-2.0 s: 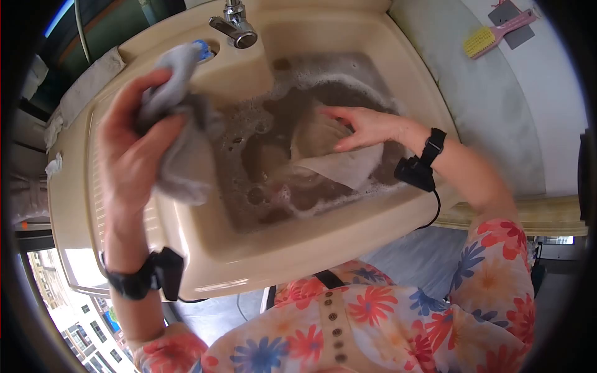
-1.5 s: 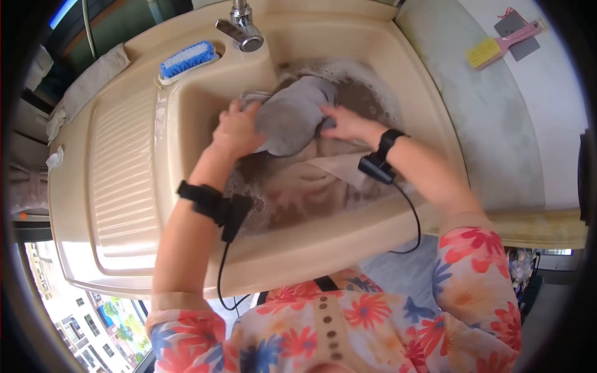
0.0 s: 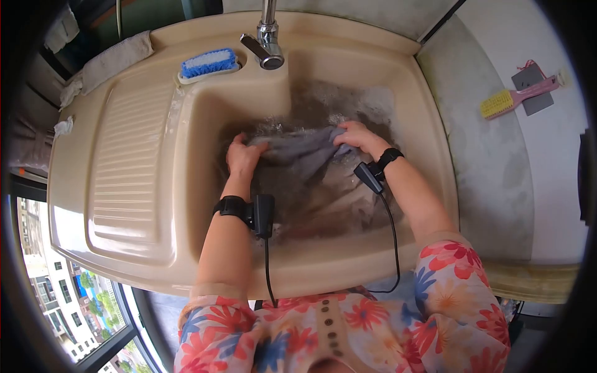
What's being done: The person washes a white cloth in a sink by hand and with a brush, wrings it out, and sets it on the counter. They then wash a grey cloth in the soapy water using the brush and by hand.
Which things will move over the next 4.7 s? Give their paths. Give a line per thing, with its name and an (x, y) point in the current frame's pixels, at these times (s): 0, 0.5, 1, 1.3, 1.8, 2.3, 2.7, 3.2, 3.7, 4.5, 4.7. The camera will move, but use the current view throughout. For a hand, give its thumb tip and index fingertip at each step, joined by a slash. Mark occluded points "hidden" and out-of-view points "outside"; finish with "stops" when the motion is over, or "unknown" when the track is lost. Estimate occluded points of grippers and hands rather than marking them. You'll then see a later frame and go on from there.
grey cloth: (298, 154) (287, 151) (304, 143) (328, 131) (306, 144) (287, 154) (287, 154) (287, 154) (310, 157) (303, 166) (312, 158)
blue and white scrub brush: (209, 65) (209, 65) (209, 65) (209, 65) (209, 65) (213, 64) (191, 68) (293, 139) (292, 173) (318, 155) (365, 137)
left hand: (267, 145)/(246, 133) (276, 129)/(268, 126) (281, 169)/(276, 158) (271, 115)/(271, 114) (257, 141)/(255, 142) (188, 75)/(195, 52) (180, 89)/(172, 76) (269, 177)/(251, 162) (265, 175)/(249, 163) (274, 157)/(278, 159) (273, 155)/(277, 155)
right hand: (333, 143)/(334, 131) (292, 139)/(305, 131) (352, 148)/(350, 141) (411, 101)/(402, 96) (360, 82)/(356, 76) (343, 153)/(338, 147) (310, 143)/(304, 137) (284, 141)/(284, 119) (292, 189)/(286, 167) (324, 165)/(318, 145) (360, 137)/(362, 125)

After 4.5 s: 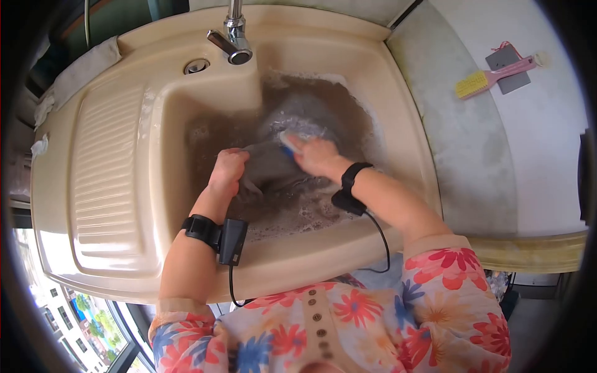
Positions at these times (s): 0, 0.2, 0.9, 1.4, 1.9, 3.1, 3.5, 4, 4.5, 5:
grey cloth: (278, 159) (287, 150) (286, 147) (297, 140) (291, 153) (291, 143) (280, 144) (288, 140) (288, 143) (296, 150)
blue and white scrub brush: (292, 146) (338, 124) (339, 113) (356, 114) (373, 75) (259, 159) (294, 121) (342, 115) (353, 122) (345, 119)
left hand: (248, 153)/(253, 154) (247, 151)/(252, 150) (243, 159)/(233, 144) (271, 188)/(269, 179) (227, 155)/(231, 159) (227, 145)/(226, 146) (236, 143)/(238, 145) (228, 134)/(233, 135) (231, 146)/(228, 140) (258, 152)/(245, 135)
right hand: (299, 156)/(292, 136) (334, 125)/(334, 112) (336, 107)/(339, 109) (363, 103)/(352, 106) (383, 65)/(365, 68) (263, 174)/(256, 148) (293, 126)/(295, 108) (339, 115)/(338, 100) (351, 123)/(348, 115) (336, 119)/(334, 110)

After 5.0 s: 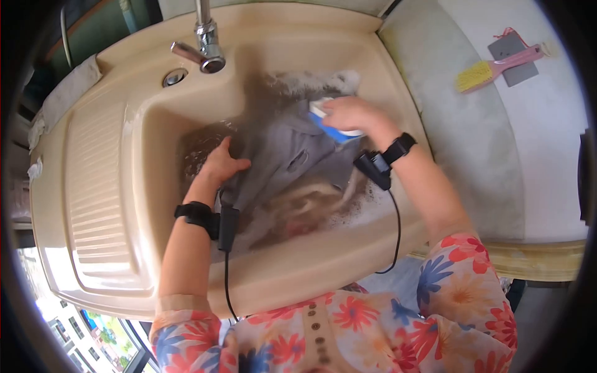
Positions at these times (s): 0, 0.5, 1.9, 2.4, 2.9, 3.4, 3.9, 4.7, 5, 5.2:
grey cloth: (285, 157) (286, 157) (276, 159) (254, 178) (252, 164) (289, 138) (278, 199) (294, 159) (306, 172) (303, 186)
blue and white scrub brush: (334, 121) (339, 122) (228, 28) stops
left hand: (245, 162)/(232, 144) (231, 183)/(231, 176) (216, 163)/(206, 156) (225, 155)/(229, 152) (196, 150)/(190, 131) (235, 151)/(241, 152) (233, 144)/(271, 148) (268, 166)/(292, 152) (282, 153)/(307, 146) (324, 188)/(320, 169)
right hand: (325, 122)/(323, 111) (339, 126)/(339, 120) (314, 111)/(317, 105) (236, 158)/(249, 151) (269, 158)/(258, 108) (306, 115)/(293, 105) (303, 232)/(277, 228) (336, 144)/(290, 155) (323, 133)/(311, 123) (291, 151)/(296, 137)

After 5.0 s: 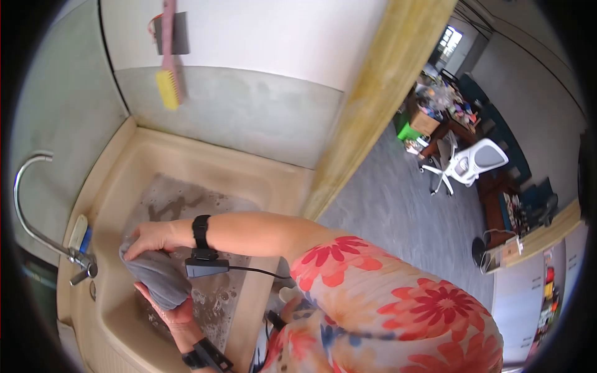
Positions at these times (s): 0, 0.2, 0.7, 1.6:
grey cloth: (157, 275) (178, 277) (185, 281) (149, 275)
left hand: (137, 281)/(149, 260) (167, 274)/(170, 261) (204, 291)/(188, 271) (146, 268)/(129, 259)
right hand: (129, 257)/(129, 254) (155, 268)/(154, 255) (177, 293)/(176, 279) (146, 246)/(150, 256)

